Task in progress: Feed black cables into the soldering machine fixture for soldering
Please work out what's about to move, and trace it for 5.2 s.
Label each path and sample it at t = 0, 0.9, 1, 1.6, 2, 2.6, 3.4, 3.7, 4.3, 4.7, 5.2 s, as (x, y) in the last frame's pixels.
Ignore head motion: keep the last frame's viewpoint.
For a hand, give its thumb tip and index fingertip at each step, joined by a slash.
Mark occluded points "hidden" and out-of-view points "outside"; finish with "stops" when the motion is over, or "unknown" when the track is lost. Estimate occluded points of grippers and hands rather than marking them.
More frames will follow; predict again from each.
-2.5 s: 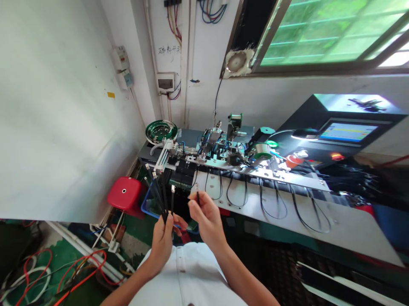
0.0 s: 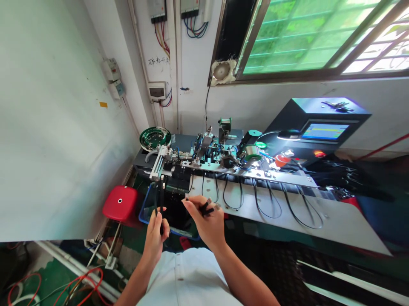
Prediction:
bundle of black cables with metal connectors: (160, 207) (162, 209) (161, 209) (166, 212) (174, 213) (202, 214) (191, 209) (195, 211) (197, 212) (194, 209) (197, 201)
left hand: (161, 211)/(165, 209) (164, 216)/(168, 218) (164, 216)/(168, 218) (168, 221)/(173, 223) (173, 225)/(177, 227) (167, 219)/(171, 223) (173, 227)/(178, 233) (172, 221)/(177, 224) (165, 220)/(171, 218) (172, 230)/(180, 232) (179, 236)/(188, 241)
right hand: (185, 200)/(184, 206) (197, 200)/(186, 206) (197, 201)/(186, 206) (191, 195)/(189, 207) (175, 208)/(179, 213) (183, 210)/(193, 223) (177, 203)/(176, 202) (177, 207)/(182, 213) (178, 206)/(185, 216) (185, 202)/(185, 213) (183, 194)/(178, 199)

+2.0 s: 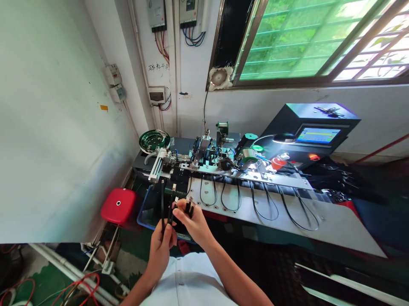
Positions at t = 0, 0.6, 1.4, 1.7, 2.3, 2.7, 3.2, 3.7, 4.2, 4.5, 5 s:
bundle of black cables with metal connectors: (171, 212) (199, 213) (189, 208) (192, 211) (194, 211) (191, 208) (194, 201) (199, 203) (199, 202) (180, 211) (156, 221)
left hand: (171, 223)/(175, 226) (165, 218)/(169, 223) (170, 226)/(176, 232) (169, 220)/(175, 224) (163, 219)/(169, 218) (170, 228)/(177, 231) (176, 235)/(185, 241) (176, 227)/(184, 237) (178, 226)/(185, 233) (185, 237)/(181, 220) (146, 205)/(152, 214)
right hand: (173, 207)/(176, 213) (180, 208)/(190, 221) (174, 202)/(174, 202) (174, 206)/(179, 212) (175, 205)/(182, 215) (182, 201)/(183, 212) (180, 193)/(175, 199) (177, 197)/(188, 207) (177, 196)/(186, 205) (160, 211)/(170, 218) (171, 212)/(175, 231)

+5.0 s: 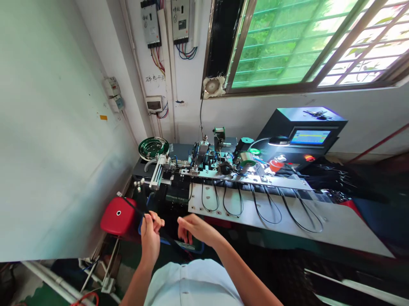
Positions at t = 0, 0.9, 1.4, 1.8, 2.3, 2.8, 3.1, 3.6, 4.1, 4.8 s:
bundle of black cables with metal connectors: (160, 229) (198, 176) (161, 204) (170, 217) (159, 216) (161, 216) (163, 218) (168, 221) (159, 217) (168, 223)
left hand: (149, 213)/(155, 222) (161, 234)/(163, 247) (163, 200)/(175, 209) (175, 219)/(179, 228) (164, 213)/(170, 222) (171, 218)/(176, 226) (172, 220)/(178, 230) (175, 223)/(182, 232) (167, 216)/(169, 223) (176, 226)/(180, 239)
right hand: (175, 219)/(179, 239) (194, 186)/(191, 194) (167, 226)/(164, 230) (179, 204)/(176, 210) (177, 210)/(184, 221) (180, 211)/(188, 222) (180, 210)/(189, 220) (175, 211)/(178, 221) (181, 213)/(181, 224) (178, 210)/(181, 219)

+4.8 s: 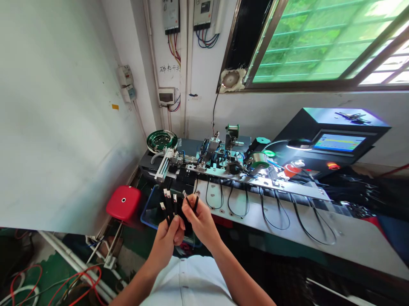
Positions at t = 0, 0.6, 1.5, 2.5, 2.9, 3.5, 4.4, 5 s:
bundle of black cables with metal connectors: (171, 212) (162, 204) (167, 207) (189, 209) (203, 207) stops
left hand: (178, 216)/(181, 229) (166, 204)/(173, 208) (171, 209)/(176, 220) (179, 215)/(184, 226) (169, 207)/(176, 217) (176, 213)/(182, 226) (164, 205)/(170, 217) (168, 205)/(173, 211)
right hand: (183, 200)/(184, 210) (186, 200)/(186, 213) (191, 197)/(180, 207) (177, 206)/(177, 211) (184, 205)/(190, 214) (183, 206)/(190, 215) (181, 204)/(186, 213) (181, 202)/(186, 211)

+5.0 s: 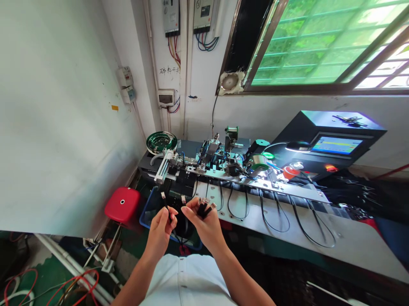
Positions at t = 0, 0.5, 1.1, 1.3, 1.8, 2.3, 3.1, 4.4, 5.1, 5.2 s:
bundle of black cables with metal connectors: (203, 211) (199, 204) (191, 214) (191, 214) (193, 222) (230, 226) (236, 219) (183, 212) (176, 225) (177, 226)
left hand: (169, 208)/(174, 214) (171, 210)/(175, 217) (175, 215)/(170, 224) (176, 215)/(170, 224) (201, 236)/(199, 231) (195, 242)/(194, 248) (196, 234)/(200, 232) (178, 199)/(180, 204) (174, 206)/(179, 209) (174, 207)/(179, 210)
right hand: (182, 205)/(187, 215) (196, 197)/(190, 207) (174, 209)/(170, 210) (174, 209)/(171, 215) (192, 198)/(192, 211) (246, 207)/(240, 218) (232, 198)/(229, 211) (175, 202)/(170, 217) (169, 208)/(161, 223) (170, 208)/(162, 223)

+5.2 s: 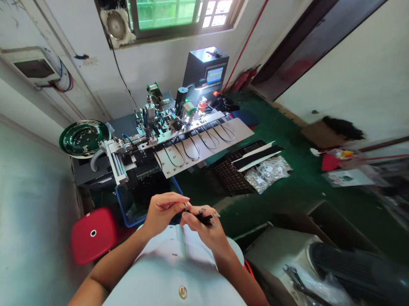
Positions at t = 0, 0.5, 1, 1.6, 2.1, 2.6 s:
bundle of black cables with metal connectors: (203, 219) (198, 214) (165, 203) (168, 188) hidden hidden
left hand: (186, 205)/(189, 202) (197, 226)/(197, 219) (166, 204)/(165, 205) (168, 189)/(165, 189) unknown
right hand: (183, 210)/(183, 229) (213, 187)/(212, 201) (198, 213)/(198, 215) (203, 252)/(202, 253) (200, 212)/(201, 217) (188, 156)/(189, 151)

